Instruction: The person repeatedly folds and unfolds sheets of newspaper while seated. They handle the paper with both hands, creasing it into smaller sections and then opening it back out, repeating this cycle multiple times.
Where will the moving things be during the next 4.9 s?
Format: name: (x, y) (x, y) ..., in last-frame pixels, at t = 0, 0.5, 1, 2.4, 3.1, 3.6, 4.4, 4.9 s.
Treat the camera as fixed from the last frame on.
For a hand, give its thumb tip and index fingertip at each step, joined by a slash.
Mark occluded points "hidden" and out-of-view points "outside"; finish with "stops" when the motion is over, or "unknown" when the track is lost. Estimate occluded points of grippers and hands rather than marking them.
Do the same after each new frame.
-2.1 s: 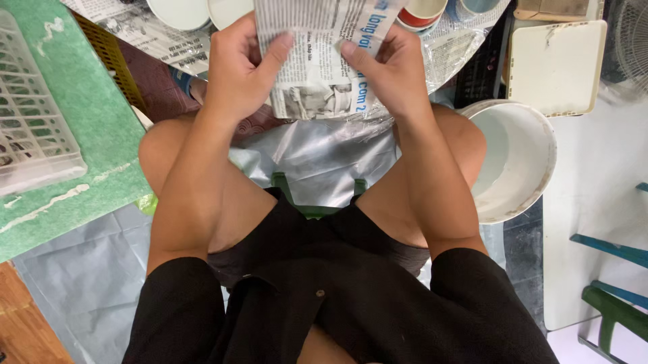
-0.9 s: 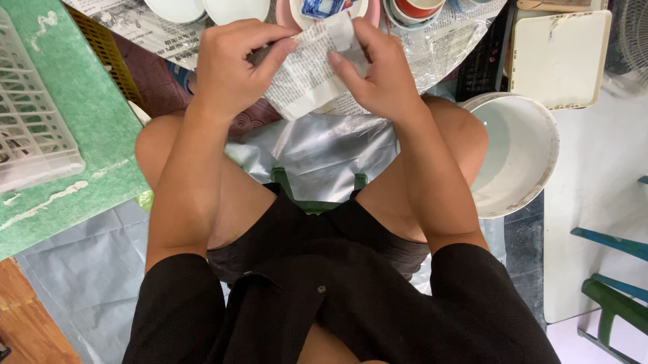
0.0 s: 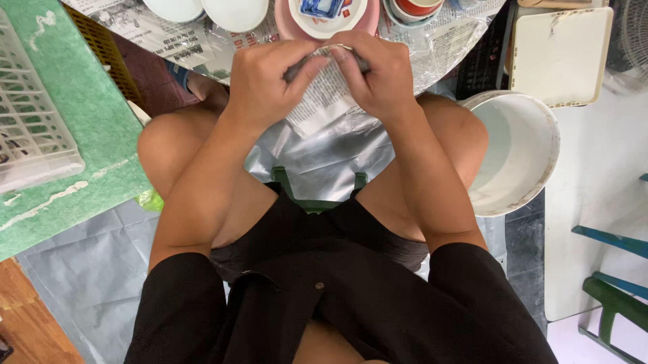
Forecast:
folded newspaper sheet: (322, 89) (347, 68) (337, 68) (325, 49) (325, 56) (329, 58) (320, 83) (313, 52)
left hand: (329, 63)/(317, 52) (308, 56)/(282, 60) (323, 58)/(317, 50) (301, 48)/(302, 24) (280, 40)/(301, 41) (305, 43)/(294, 16) (310, 50)/(308, 41) (303, 51)/(298, 38)
right hand: (335, 50)/(333, 44) (394, 5)/(391, 5) (342, 45)/(375, 14) (345, 42)/(348, 17) (331, 44)/(330, 21) (347, 42)/(349, 27) (330, 53)/(334, 42) (326, 58)/(325, 48)

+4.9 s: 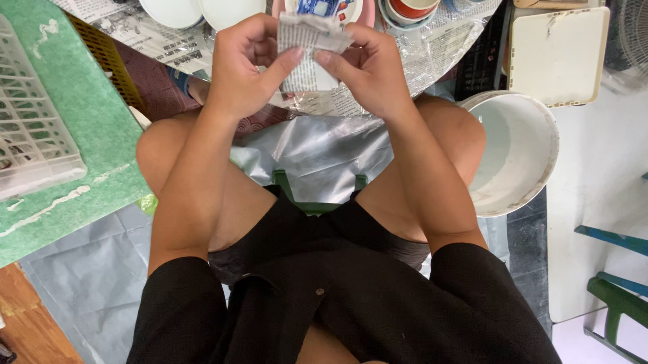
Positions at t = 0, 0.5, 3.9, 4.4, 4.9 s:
left hand: (301, 52)/(296, 39) (278, 54)/(302, 52) unknown
right hand: (324, 59)/(323, 49) (331, 53)/(317, 27) (202, 231)/(179, 225) (187, 248)/(162, 245) (192, 226)/(169, 219)

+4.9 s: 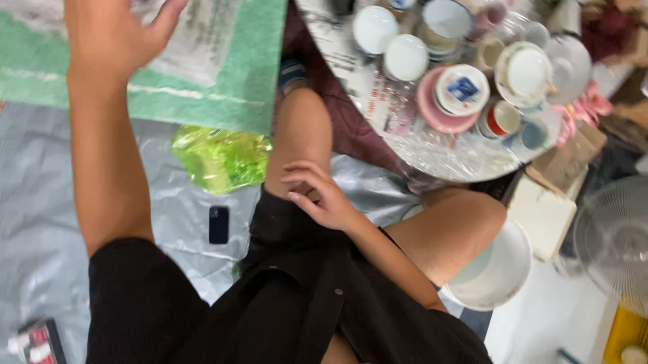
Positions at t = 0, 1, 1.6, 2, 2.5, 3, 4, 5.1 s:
crumpled newspaper sheet: hidden outside outside (483, 11) (443, 144) (435, 133) (436, 138) (408, 113)
right hand: (291, 195)/(284, 179) outside outside (459, 64)/(476, 42) (428, 162)/(447, 146) (433, 159)/(442, 154) (421, 165)/(435, 158) (515, 50)/(505, 63)

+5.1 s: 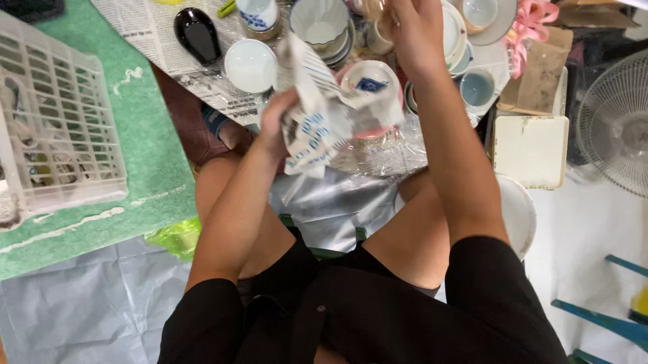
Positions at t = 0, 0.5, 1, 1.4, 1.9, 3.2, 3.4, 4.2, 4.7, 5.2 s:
crumpled newspaper sheet: (322, 113) (315, 110) (303, 94) (337, 112) (391, 134) (419, 126) (410, 134) (384, 167) (371, 150) (352, 137)
left hand: (292, 93)/(317, 90) (280, 93)/(310, 80) (267, 81)/(296, 61) (311, 111)/(309, 57) (392, 172)/(368, 103) (337, 119)/(340, 98) (353, 119)/(340, 78) (346, 109)/(343, 105) (317, 94)/(309, 88) (277, 81)/(267, 71)

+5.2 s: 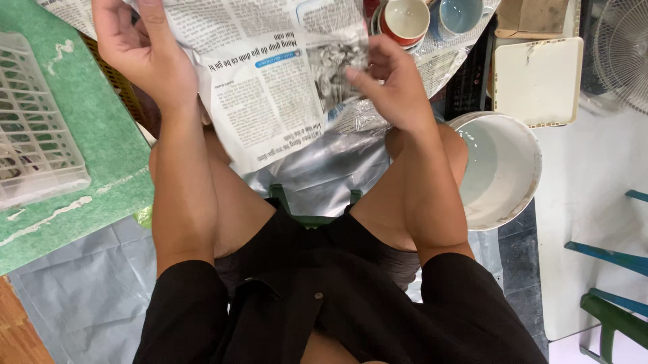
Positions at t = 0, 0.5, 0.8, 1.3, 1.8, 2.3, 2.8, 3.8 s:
crumpled newspaper sheet: (278, 66) (287, 79) (311, 113) (334, 105) (315, 86) (268, 71) (303, 73) (301, 83)
left hand: outside (171, 3)/outside (244, 38)/(237, 32) (283, 71)/(284, 57) (247, 38)/(246, 36) (200, 25)/(182, 19) (227, 27)/(222, 32) (211, 45)/(218, 24)
right hand: (344, 74)/(350, 54) (349, 80)/(350, 48) (388, 38)/(389, 25) (429, 22)/(432, 10) (370, 41)/(372, 28) (347, 87)/(352, 39) (343, 61)/(355, 30) (365, 46)/(372, 31)

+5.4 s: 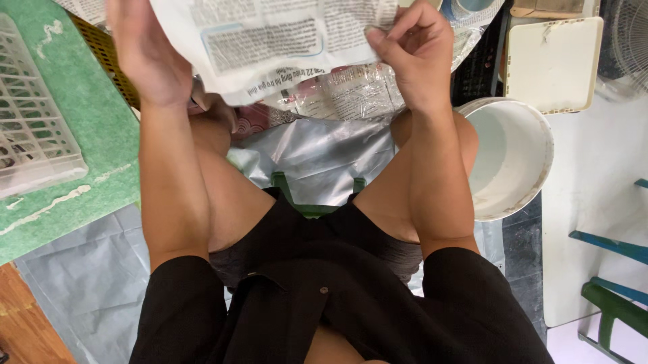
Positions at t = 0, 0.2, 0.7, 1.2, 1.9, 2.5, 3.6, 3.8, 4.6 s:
crumpled newspaper sheet: (278, 38) (286, 28) (285, 30) (299, 44) (306, 71) (342, 82) (347, 89) (346, 81) (310, 78)
left hand: (136, 1)/outside outside (229, 38)/outside (228, 39)/(215, 12) (303, 56)/(295, 43) (293, 68)/(284, 60) (309, 60)/(297, 58) (295, 60)/(272, 63) (297, 59)/(289, 48)
right hand: (370, 33)/(394, 38) (374, 33)/(399, 35) (387, 25)/(405, 16) (383, 28)/(397, 16) (328, 75)/(361, 2) (424, 7)/(417, 5) (415, 8)/(408, 9) (421, 5)/(414, 8) (370, 29)/(376, 13)

